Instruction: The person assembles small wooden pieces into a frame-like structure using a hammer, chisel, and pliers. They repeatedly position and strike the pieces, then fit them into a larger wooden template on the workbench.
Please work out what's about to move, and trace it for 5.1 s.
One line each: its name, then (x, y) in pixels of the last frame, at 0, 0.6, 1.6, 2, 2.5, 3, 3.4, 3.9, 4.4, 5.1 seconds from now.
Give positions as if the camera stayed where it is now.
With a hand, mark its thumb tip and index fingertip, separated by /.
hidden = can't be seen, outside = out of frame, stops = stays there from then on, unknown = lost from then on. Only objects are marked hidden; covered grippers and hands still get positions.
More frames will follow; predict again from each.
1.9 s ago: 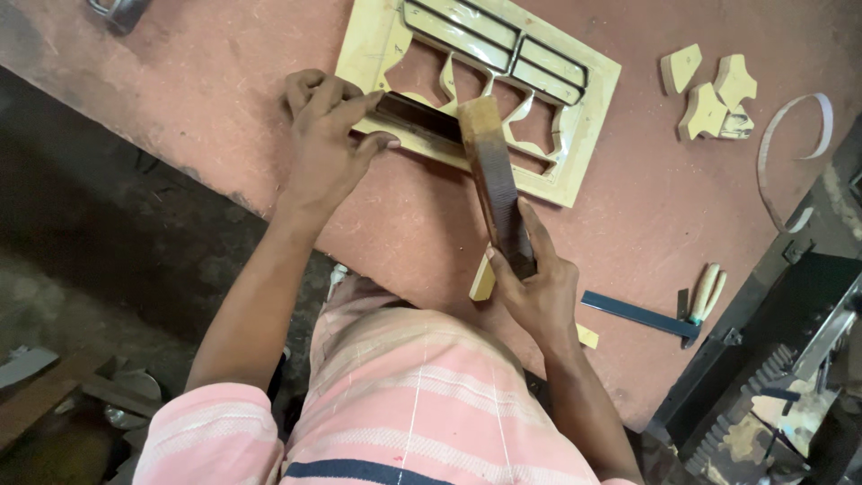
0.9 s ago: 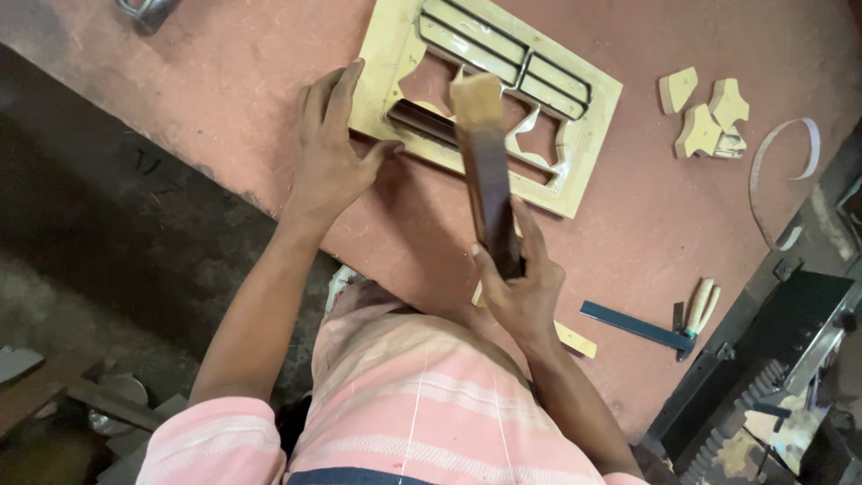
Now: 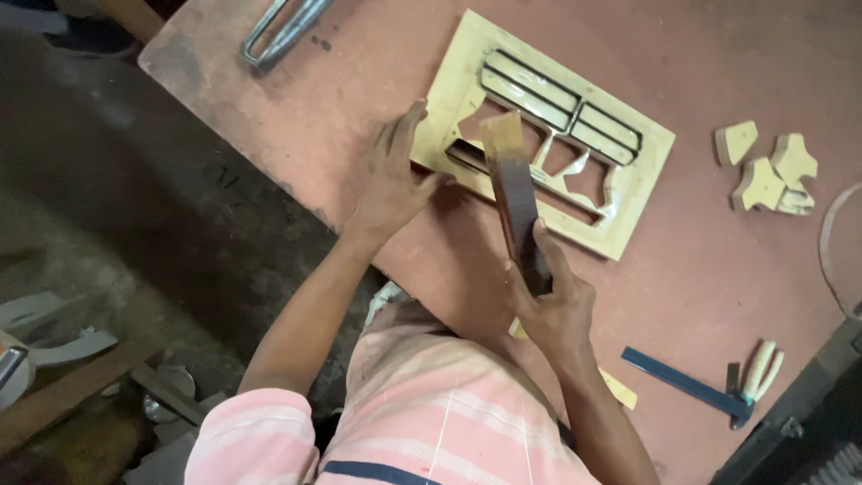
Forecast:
dark wooden mallet block: (516, 202) (672, 216) (612, 254) stops
yellow wooden strip piece: (516, 327) (516, 327) (516, 327) (577, 306) (613, 343) (592, 335) stops
left hand: (448, 177)/(418, 95) (483, 196)/(492, 145) (547, 283)/(566, 255) (553, 342)/(569, 306) (568, 340)/(582, 310) (558, 334)/(568, 317) (559, 334)/(571, 317) (556, 342)/(582, 310) (557, 342)/(582, 305) (566, 343)/(578, 313)
right hand: (507, 259)/(537, 212) (652, 273)/(695, 247) (685, 358)/(699, 349) (667, 414)/(679, 404) (676, 439)/(682, 432) (650, 441)/(650, 436) stops

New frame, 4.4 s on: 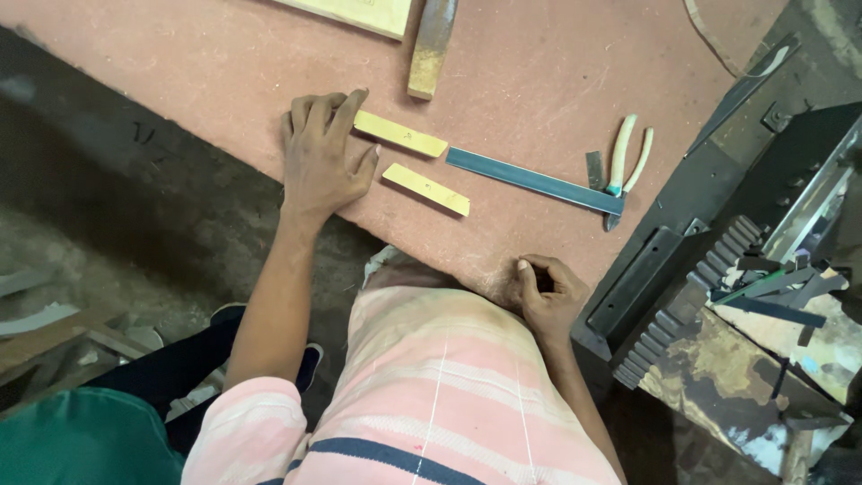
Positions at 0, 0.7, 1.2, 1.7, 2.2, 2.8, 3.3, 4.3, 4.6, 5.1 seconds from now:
yellow wooden strip piece: (400, 135) (404, 139) (292, 62) (260, 46) (260, 46) hidden hidden hidden hidden hidden
yellow wooden strip piece: (426, 189) (426, 189) (426, 189) (426, 189) (537, 251) (713, 334) (765, 347) (773, 354) stops
long blue steel strip: (535, 181) (535, 181) (535, 181) (535, 181) (535, 181) (535, 181) (573, 143) (616, 317) (627, 283) (612, 311)
wooden-handled hammer: hidden hidden hidden hidden hidden (852, 462) (852, 462) (852, 449) outside (763, 294)
left hand: (372, 155)/(361, 88) (381, 153)/(371, 106) (261, 91)/(242, 60) (422, 214)/(438, 179) (504, 245)/(524, 229) (689, 295)/(716, 271) (636, 154)/(655, 142) (707, 292)/(711, 272) (713, 273)/(716, 251) (703, 275)/(699, 257)
right hand: (524, 260)/(527, 257) (524, 260)/(527, 257) (528, 258)/(534, 255) (538, 257)/(542, 254) (562, 281)/(574, 266) (747, 364)/(764, 347) (782, 370)/(799, 357) (827, 431)/outside (858, 414)/outside (745, 319)/(762, 296)

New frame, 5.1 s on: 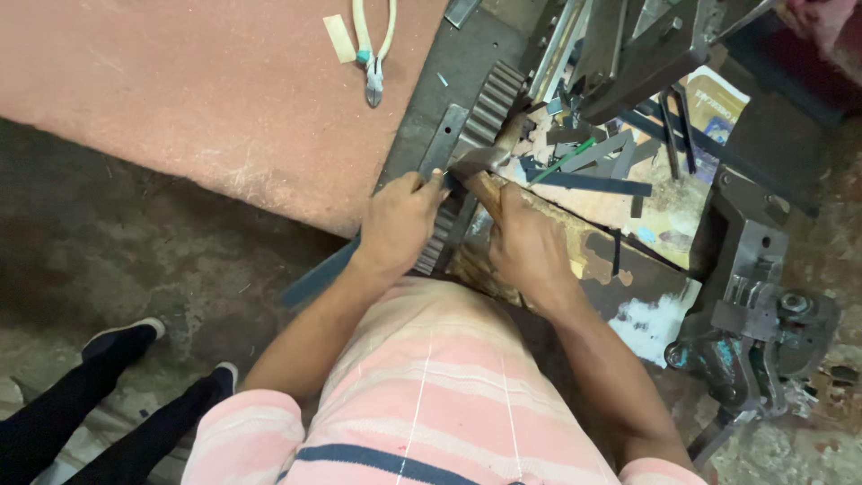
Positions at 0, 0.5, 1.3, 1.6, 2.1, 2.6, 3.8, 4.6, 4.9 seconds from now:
long blue steel strip: (357, 245) (361, 257) (363, 94) (367, 105) (356, 100) (354, 101) (600, 269) (621, 237) (616, 243)
wooden-handled hammer: (493, 199) (500, 202) (509, 202) (505, 200) (491, 206) (484, 223) (711, 254) (758, 279) (758, 279)
left hand: (444, 193)/(440, 177) (443, 203)/(437, 178) (362, 73)/(309, 18) (362, 78)/(305, 29) (357, 77)/(296, 30) (350, 73)/(287, 23) (583, 286)/(605, 259) (619, 246)/(615, 234) (595, 249)/(623, 227)
right hand: (499, 231)/(507, 204) (503, 230)/(514, 204) (509, 226)/(519, 192) (505, 221)/(515, 186) (500, 231)/(506, 193) (497, 245)/(499, 223) (677, 250)/(684, 245) (656, 288)/(665, 286) (657, 291)/(667, 288)

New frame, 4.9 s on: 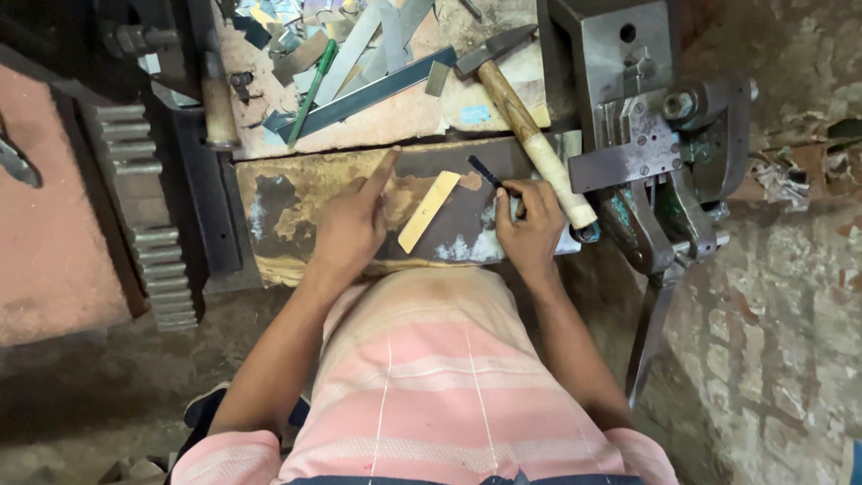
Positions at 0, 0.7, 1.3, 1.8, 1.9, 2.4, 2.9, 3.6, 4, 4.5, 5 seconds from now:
yellow wooden strip piece: (428, 212) (428, 212) (428, 212) (428, 212) (428, 212) (428, 212) (428, 212) (428, 212) (437, 205) (448, 197) (459, 185)
long blue steel strip: (377, 190) (326, 249) (444, 98) (436, 122) (442, 106) (473, 18) (453, 9) outside (546, 215) (470, 184) (487, 213)
steel lever handle of the bench cutter: (648, 339) (648, 339) (632, 377) (620, 377) (605, 359) (618, 363) (630, 385) (618, 346) (645, 309) stops
left hand: (380, 200)/(393, 154) (420, 189)/(445, 151) (582, 84)/(598, 75) (574, 89)/(593, 82) (574, 93)/(591, 89) (579, 84)/(591, 74) (575, 74)/(588, 70) (636, 69)/(666, 63) (514, 205)/(521, 172) (445, 186)/(414, 153) (444, 187)/(436, 154)
right hand: (502, 191)/(508, 183) (572, 253)/(583, 253) (643, 427)/(668, 441) (622, 412)/(646, 425) (611, 396)/(626, 406) (622, 414)/(642, 422) (631, 418)/(652, 425) (610, 382)/(637, 382) (528, 255)/(533, 251) (493, 211)/(492, 193) (482, 223)/(491, 195)

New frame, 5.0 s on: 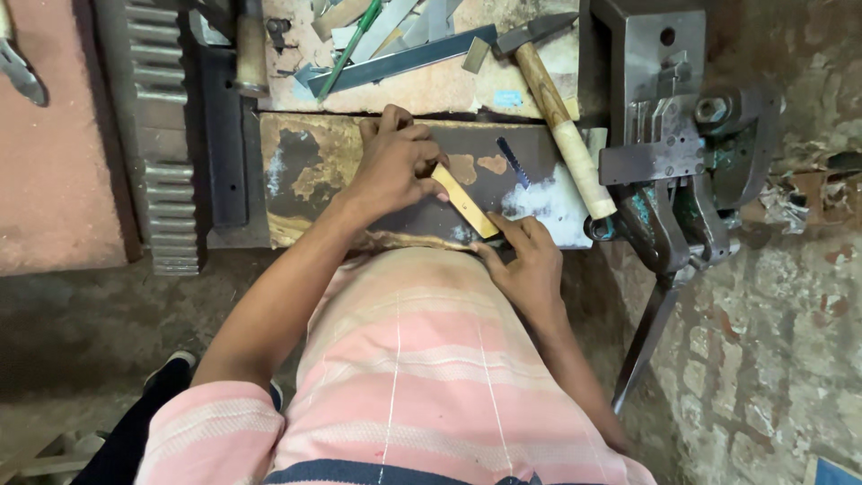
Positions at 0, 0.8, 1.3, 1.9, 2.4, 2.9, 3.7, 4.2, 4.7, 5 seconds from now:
yellow wooden strip piece: (463, 201) (464, 204) (412, 181) stops
long blue steel strip: (489, 233) (502, 231) (325, 222) (25, 205) (13, 181) (55, 185) (102, 194) (81, 192) (75, 189) (83, 188)
wooden-handled hammer: (556, 116) (556, 116) (556, 116) (516, 98) (399, 273) (327, 341) (320, 342) (321, 372) (308, 344) (304, 353)
left hand: (447, 201)/(444, 167) (441, 208)/(436, 174) (291, 212)/(303, 194) (68, 258)/(80, 238) (64, 242)/(27, 174) (93, 243)/(58, 188) (123, 232)/(96, 186) (105, 246)/(64, 200) (100, 250)/(53, 211) (103, 254)/(59, 212)
right hand: (482, 242)/(495, 215) (515, 248)/(509, 230) (461, 249)/(468, 232) (465, 173)/(490, 155) (266, 345)/(284, 335) (198, 414)/(231, 400) (173, 412)/(202, 416) (161, 411)/(197, 409) (169, 408)/(203, 405) (172, 409)/(206, 404)

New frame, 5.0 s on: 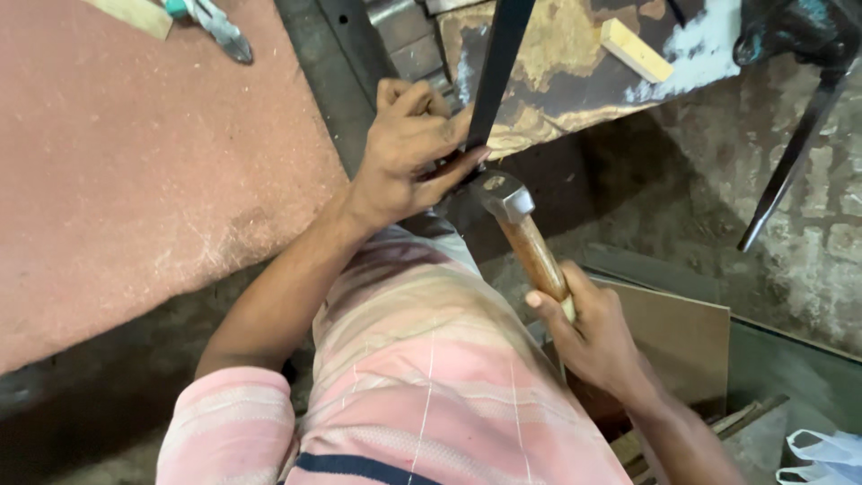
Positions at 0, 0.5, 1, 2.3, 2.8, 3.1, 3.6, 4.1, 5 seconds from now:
yellow wooden strip piece: (636, 50) (636, 50) (636, 50) (636, 50) (636, 50) (636, 50) (636, 50) (636, 50) (653, 87)
long blue steel strip: (497, 70) (496, 71) (456, 80) (482, 64) (487, 60) (477, 60) (510, 97) (579, 86) (654, 75)
wooden-handled hammer: (535, 256) (572, 272) (543, 256) (533, 252) (536, 274) (537, 268) (613, 210) (719, 77) (750, 69)
left hand: (482, 151)/(485, 99) (484, 153)/(485, 106) (474, 147)/(462, 111) (476, 157)/(479, 119) (478, 163)/(484, 126) (477, 161)/(485, 121) (482, 178)/(490, 151) (573, 170)/(621, 136) (644, 83)/(615, 36)
right hand: (536, 299)/(550, 292) (542, 295)/(553, 287) (547, 299)/(555, 294) (534, 296)/(543, 286) (523, 302)/(537, 290) (529, 301)/(540, 291) (597, 235)/(609, 241) (724, 100)/(748, 85) (692, 106)/(695, 83)

